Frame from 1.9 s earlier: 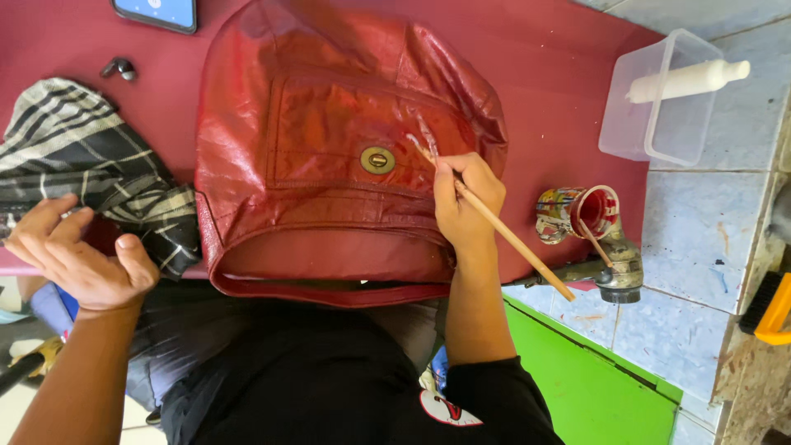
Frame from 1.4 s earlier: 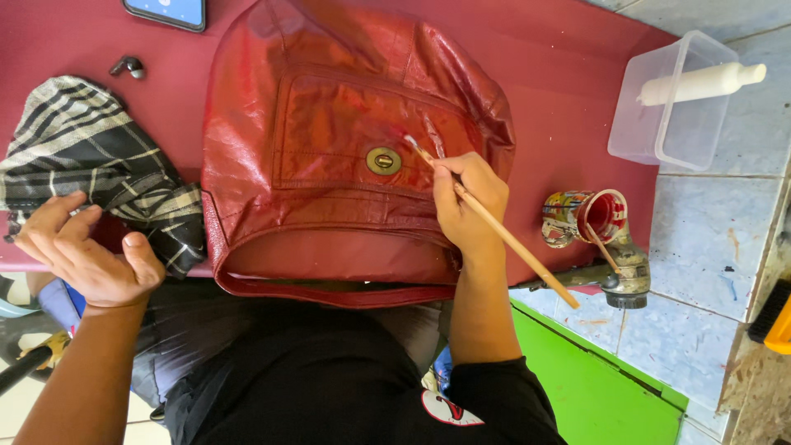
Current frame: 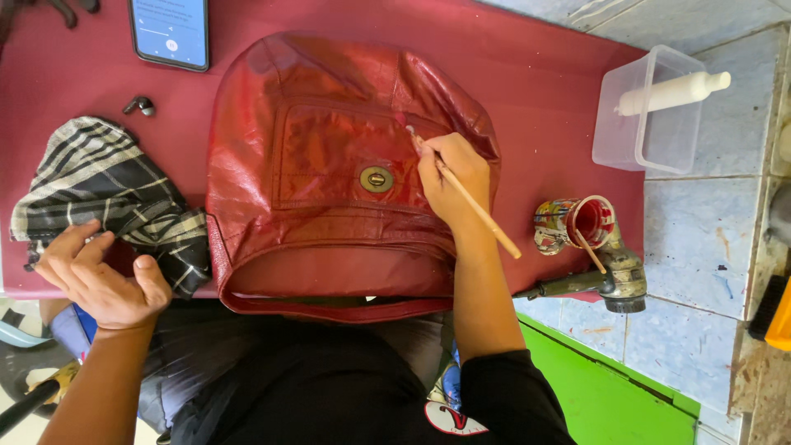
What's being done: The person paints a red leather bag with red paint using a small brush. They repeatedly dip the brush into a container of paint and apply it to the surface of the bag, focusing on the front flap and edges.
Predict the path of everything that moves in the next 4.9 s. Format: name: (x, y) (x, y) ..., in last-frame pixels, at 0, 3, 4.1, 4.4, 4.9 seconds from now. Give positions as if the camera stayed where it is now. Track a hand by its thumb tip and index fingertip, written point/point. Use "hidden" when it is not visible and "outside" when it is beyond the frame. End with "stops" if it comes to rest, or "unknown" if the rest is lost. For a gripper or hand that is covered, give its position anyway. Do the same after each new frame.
wooden-handled paintbrush: (463, 192) (592, 310) (447, 252) (426, 243) (413, 258)
left hand: (139, 262)/(109, 238) (204, 269)/(158, 246) (140, 264)/(105, 237) stops
right hand: (431, 148)/(425, 154) (601, 268)/(596, 267) (409, 225)/(403, 233) (377, 214)/(374, 228) (352, 222)/(354, 240)

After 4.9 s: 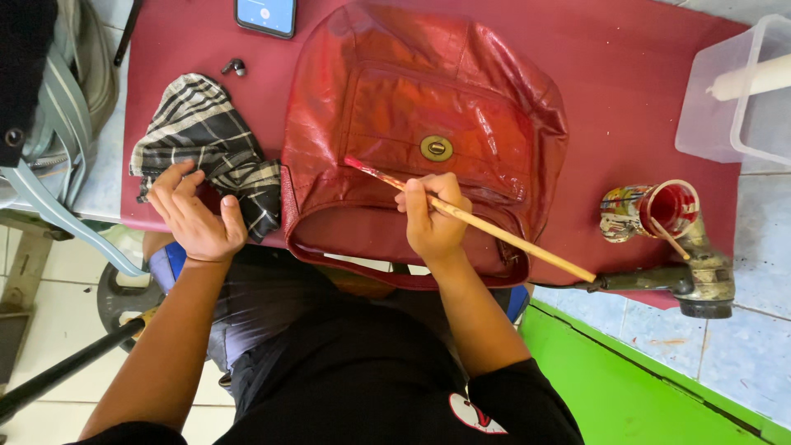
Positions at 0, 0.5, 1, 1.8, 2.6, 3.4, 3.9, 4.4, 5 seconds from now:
wooden-handled paintbrush: (470, 219) (466, 232) (469, 240) (470, 240) (456, 265) (480, 263) (484, 241) (483, 237) (485, 245)
right hand: (412, 178)/(412, 197) (421, 180)/(423, 200) (416, 185)/(420, 204) (427, 193)/(434, 204) (414, 214)/(417, 215) (441, 209)/(445, 221) (448, 195)/(451, 208) (442, 195)/(446, 205) (454, 197)/(456, 208)

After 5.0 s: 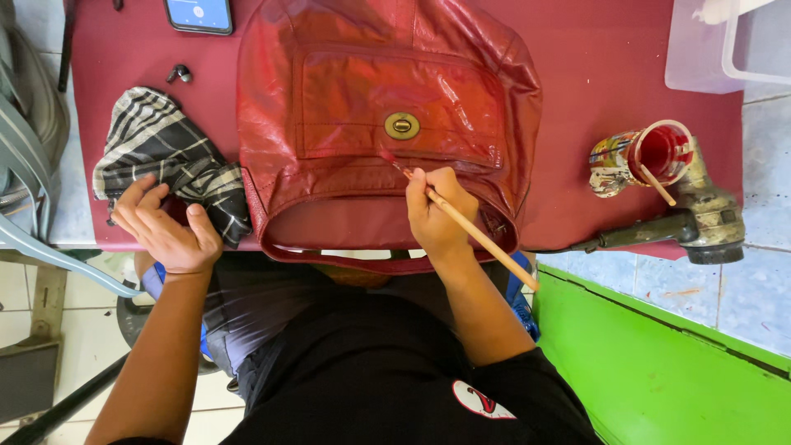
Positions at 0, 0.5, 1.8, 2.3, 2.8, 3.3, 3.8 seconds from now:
wooden-handled paintbrush: (460, 219) (459, 217) (484, 207) (497, 206) (517, 191) (530, 196) (542, 197)
right hand: (420, 173)/(425, 185) (408, 167)/(416, 178) (425, 166)/(430, 177) (447, 166)/(452, 181) (462, 157)/(466, 175) (476, 159)/(483, 176) (484, 159)/(489, 175)

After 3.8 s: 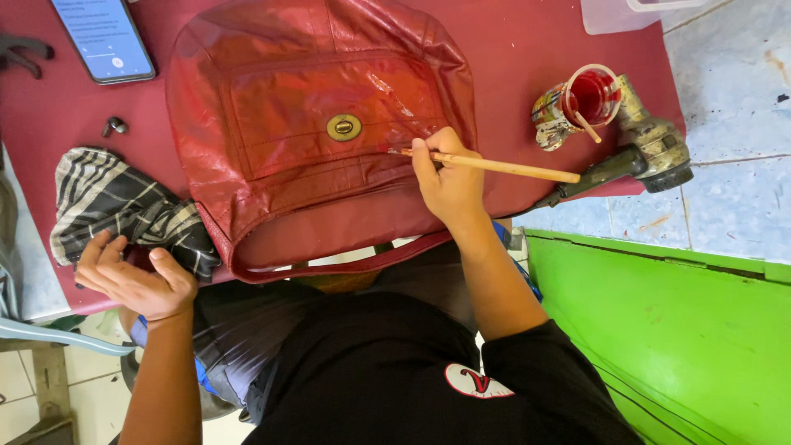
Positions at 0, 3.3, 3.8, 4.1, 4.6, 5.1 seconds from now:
wooden-handled paintbrush: (482, 164) (598, 187) (600, 182) (609, 196) (647, 206) (710, 254)
left hand: (151, 254)/(129, 243) (177, 250)/(142, 236) (176, 249)/(140, 239) (176, 250)/(142, 242) (163, 252)/(131, 239) (149, 263)/(123, 250)
right hand: (419, 141)/(429, 155) (601, 145)/(600, 140) (603, 141)/(601, 136) (611, 151)/(607, 152) (630, 151)/(626, 156) (726, 225)/(697, 195)

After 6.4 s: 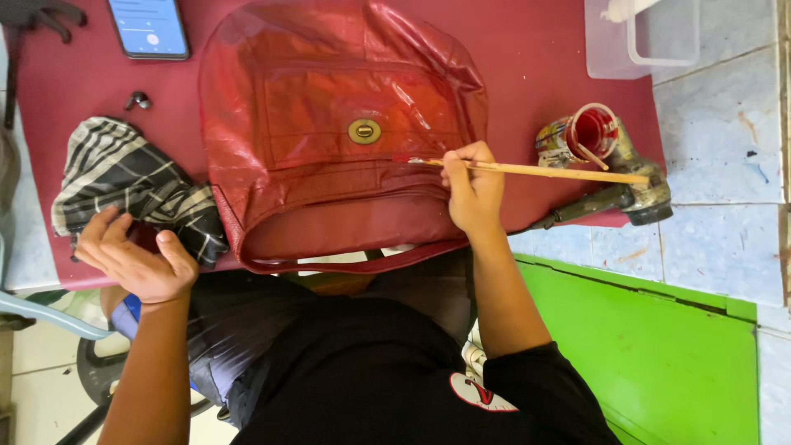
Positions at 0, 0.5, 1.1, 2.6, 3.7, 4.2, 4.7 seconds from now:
wooden-handled paintbrush: (526, 171) (498, 163) (471, 167) (484, 178) (492, 185) (493, 198) (456, 237)
right hand: (453, 155)/(452, 164) (438, 149)/(442, 156) (399, 158)/(407, 160) (421, 161)/(428, 170) (433, 161)/(436, 168) (426, 170)/(429, 175) (413, 194)/(419, 195)

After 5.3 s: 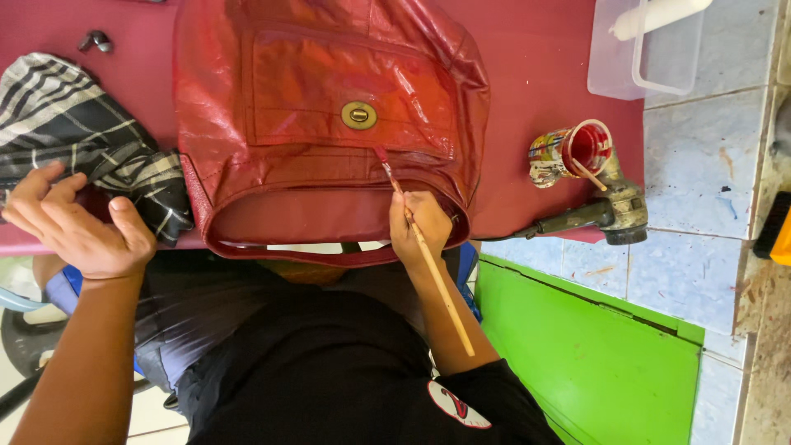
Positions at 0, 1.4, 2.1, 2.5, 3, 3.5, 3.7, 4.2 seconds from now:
wooden-handled paintbrush: (425, 250) (464, 255) (472, 254) (493, 253) (494, 255) (454, 256) (448, 255) (454, 262)
right hand: (400, 194)/(403, 205) (437, 193)/(437, 194) (450, 192)/(449, 198) (468, 193)/(466, 204) (469, 195)/(467, 208) (430, 196)/(429, 200) (422, 196)/(423, 198) (434, 198)/(432, 212)

